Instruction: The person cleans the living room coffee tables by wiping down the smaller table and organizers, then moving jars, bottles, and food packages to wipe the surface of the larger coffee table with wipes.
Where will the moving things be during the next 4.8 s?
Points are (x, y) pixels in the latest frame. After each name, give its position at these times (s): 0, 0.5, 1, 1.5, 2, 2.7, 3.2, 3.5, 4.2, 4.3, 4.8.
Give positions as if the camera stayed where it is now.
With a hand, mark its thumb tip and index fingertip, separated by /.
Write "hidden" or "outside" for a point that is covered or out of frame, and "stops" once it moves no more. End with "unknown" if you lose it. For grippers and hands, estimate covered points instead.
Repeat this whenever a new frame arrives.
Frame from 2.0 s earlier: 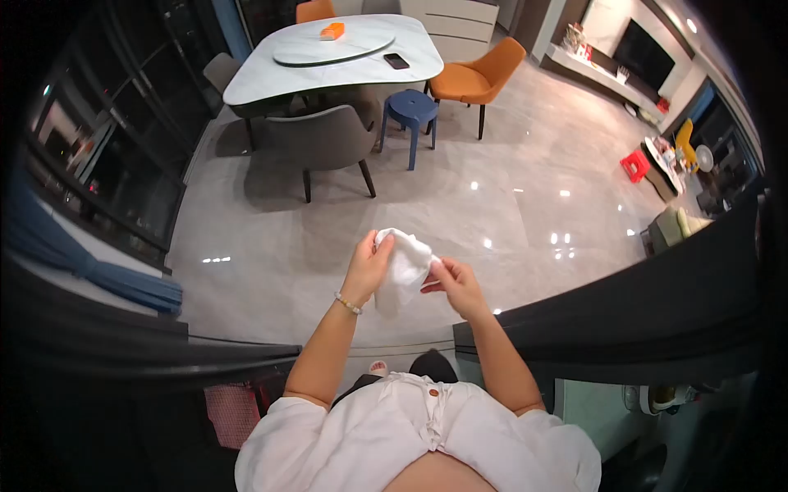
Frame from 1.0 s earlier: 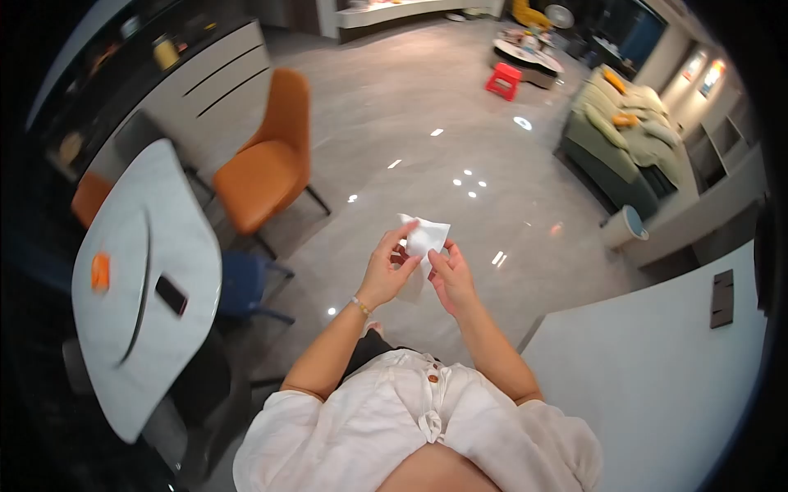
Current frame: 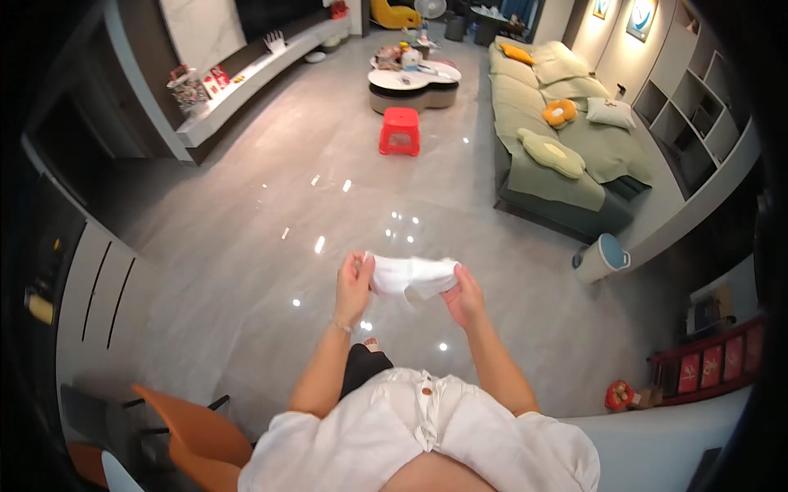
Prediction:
white cleaning wipe: (412, 274) (443, 132) (448, 72) (495, 55) (498, 38) (514, 36) (478, 12) (462, 11) (412, 28) (407, 33) (410, 39)
left hand: (372, 259)/(371, 263) (437, 108)/(437, 114) (421, 52)/(422, 55) (479, 39)/(479, 42) (460, 67)/(453, 71) (471, 58)/(469, 60) (469, 39)/(467, 43) (459, 31)/(459, 33) (463, 49)/(463, 52) (461, 54)/(461, 57) (439, 36)/(439, 37)
right hand: (454, 264)/(442, 257) (443, 148)/(463, 144) (480, 87)/(475, 87) (507, 65)/(499, 60) (508, 35)/(498, 34) (518, 33)/(513, 35) (480, 8)/(476, 9) (460, 8)/(457, 9) (411, 29)/(407, 28) (407, 33)/(403, 34) (408, 39)/(404, 37)

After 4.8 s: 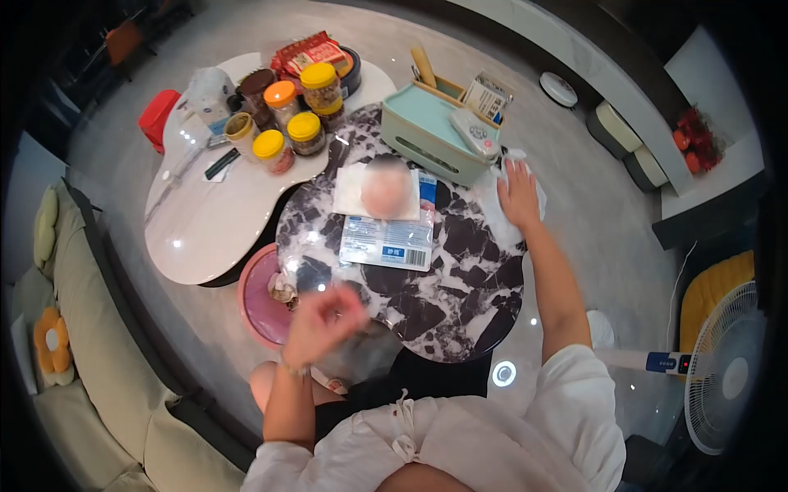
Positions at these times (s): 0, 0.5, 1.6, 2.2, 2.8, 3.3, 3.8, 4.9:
white cleaning wipe: (510, 200) hidden hidden (504, 223) (464, 261) (322, 229) (498, 259) hidden
pink rabbit-shaped container: (384, 189) (379, 174) (360, 126) stops
white paper tissue: (372, 194) (372, 194) (356, 171) (299, 297) (298, 306) stops
blue and red plastic packet: (389, 230) (389, 230) (389, 230) (389, 230) (343, 226) (223, 330) (233, 308) (392, 248)
left hand: (367, 316)/(361, 309) (389, 187)/(377, 158) (344, 169)/(349, 165) (298, 301)/(293, 297) (328, 251)/(317, 223) (223, 355)/(202, 334) (230, 331)/(203, 309) (448, 116)/(429, 133)

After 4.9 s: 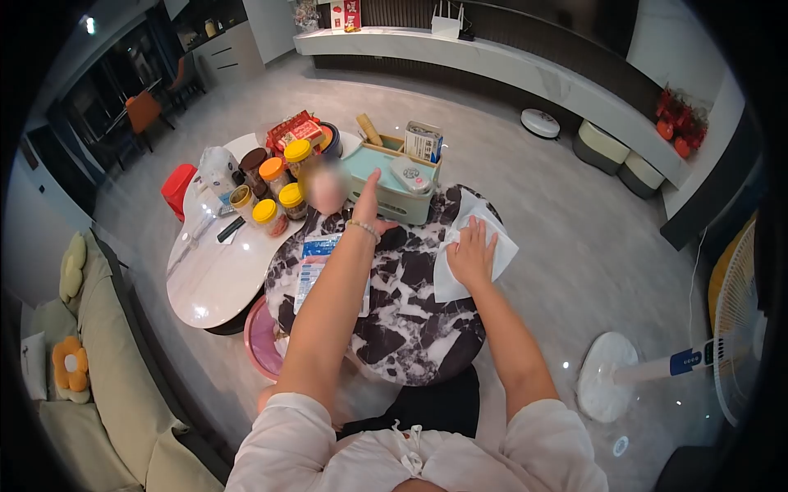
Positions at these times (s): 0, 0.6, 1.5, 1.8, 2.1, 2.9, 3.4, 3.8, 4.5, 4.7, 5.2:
white cleaning wipe: hidden (406, 241) (470, 205) (478, 259) (449, 326) (412, 282) (339, 192) (324, 220) (409, 314) (456, 284) (462, 265)
pink rabbit-shaped container: (326, 191) (326, 191) (326, 191) (326, 191) (326, 191) (324, 247) (284, 279) (280, 285) (282, 205) (319, 189) (326, 168)
blue and red plastic packet: (321, 268) (321, 268) (321, 268) (321, 268) (321, 268) (324, 286) (298, 310) (300, 304) (317, 257) (349, 232) (348, 232)
mint green organizer box: (392, 181) (371, 112) (401, 183) (413, 192) (404, 189) stops
small white remote control: (411, 173) (363, 97) (415, 178) (430, 189) (422, 183) stops
left hand: (376, 165)/(377, 185) (335, 100)/(347, 128) (382, 173)/(386, 189) (399, 184)/(400, 199) (393, 178)/(387, 200) (320, 269)/(316, 239) (301, 303)/(282, 265) (290, 299)/(261, 275) (297, 217)/(280, 201) (332, 204)/(307, 186) (342, 180)/(322, 161)

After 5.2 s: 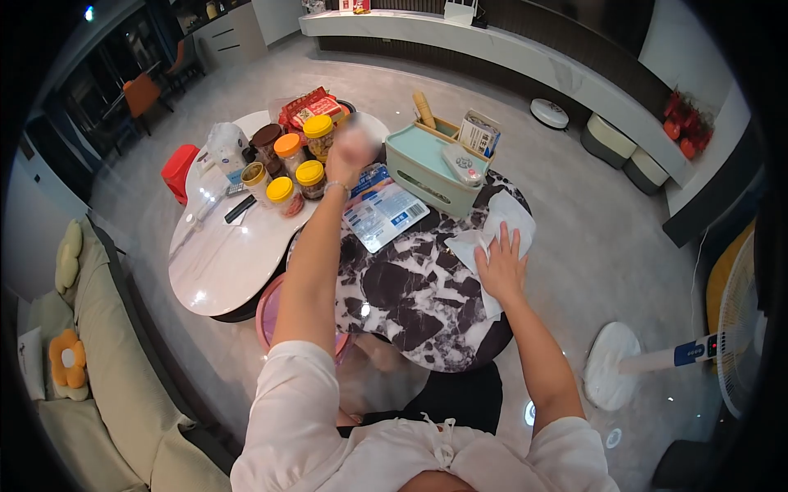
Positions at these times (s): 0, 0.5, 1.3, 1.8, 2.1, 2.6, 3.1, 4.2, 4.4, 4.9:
white cleaning wipe: (495, 248) (494, 246) (495, 248) (496, 247) (496, 246) (497, 244) (495, 248) (333, 321) (448, 316) (501, 204)
pink rabbit-shaped container: (353, 144) (374, 144) (380, 148) stops
blue and red plastic packet: (382, 208) (382, 208) (324, 242) (311, 267) (305, 265) (200, 292) (310, 320) (317, 333) stops
left hand: (370, 157)/(348, 137) (387, 170)/(371, 140) (313, 253)/(317, 251) (287, 277)/(293, 271) (274, 275)/(285, 271) (205, 311)/(197, 308) (331, 335)/(328, 314) (267, 302)/(270, 302) (300, 262)/(287, 254) (312, 257)/(288, 251)

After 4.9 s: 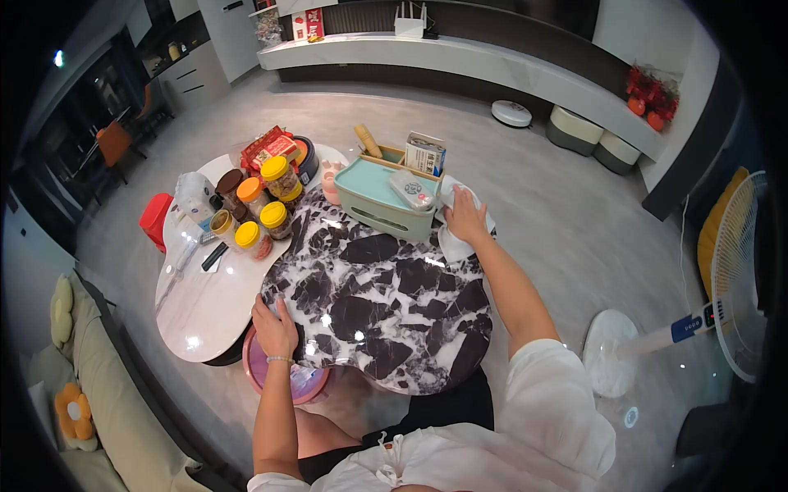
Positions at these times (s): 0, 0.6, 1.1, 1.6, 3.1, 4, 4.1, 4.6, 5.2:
white cleaning wipe: (462, 219) (470, 280) (484, 393) (505, 371) (358, 177) (381, 190) (408, 194) (398, 201) (424, 186)
small white remote control: (411, 189) (411, 189) (412, 187) hidden (305, 274) stops
left hand: (279, 300)/(257, 296) (279, 302)/(255, 296) (430, 195)/(387, 175) (414, 185)/(379, 174) (383, 208)/(383, 216) (388, 209)/(386, 218) (390, 209)/(388, 219) (391, 214)/(385, 219) (386, 208)/(384, 218)
right hand: (445, 209)/(454, 193) (473, 265)/(487, 261) (506, 364)/(481, 363) (520, 349)/(507, 332) (363, 182)/(363, 178) (386, 195)/(389, 191) (409, 196)/(409, 193) (381, 174)/(377, 169) (434, 175)/(420, 181)

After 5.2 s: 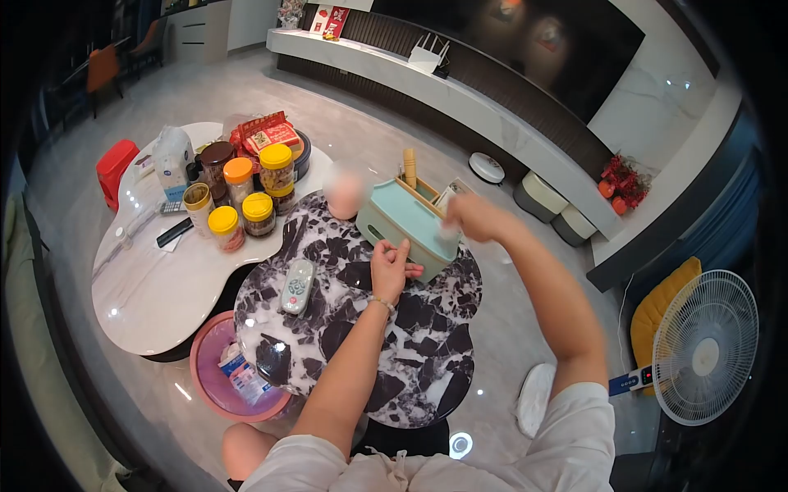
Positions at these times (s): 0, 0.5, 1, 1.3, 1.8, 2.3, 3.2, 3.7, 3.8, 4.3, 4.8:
white cleaning wipe: (448, 229) (382, 194) (483, 251) (459, 206) (456, 279) (399, 231) (410, 228) (390, 236) (403, 244) (489, 264) (365, 214)
left hand: (405, 239)/(396, 248) (409, 242)/(397, 247) (409, 240)/(399, 248) (408, 240)/(396, 247) (408, 241)/(397, 249) (409, 247)/(402, 246) (410, 245)/(401, 249) (411, 246)/(407, 247) (410, 247)/(403, 249) (378, 242)/(376, 245) (385, 245)/(361, 219)
right hand: (462, 221)/(446, 223) (393, 196)/(381, 190) (466, 235)/(455, 239) (440, 218)/(438, 216) (458, 258)/(451, 251) (379, 205)/(379, 203) (393, 207)/(383, 197) (403, 226)/(402, 212) (423, 241)/(421, 228) (494, 258)/(486, 237) (376, 231)/(368, 219)

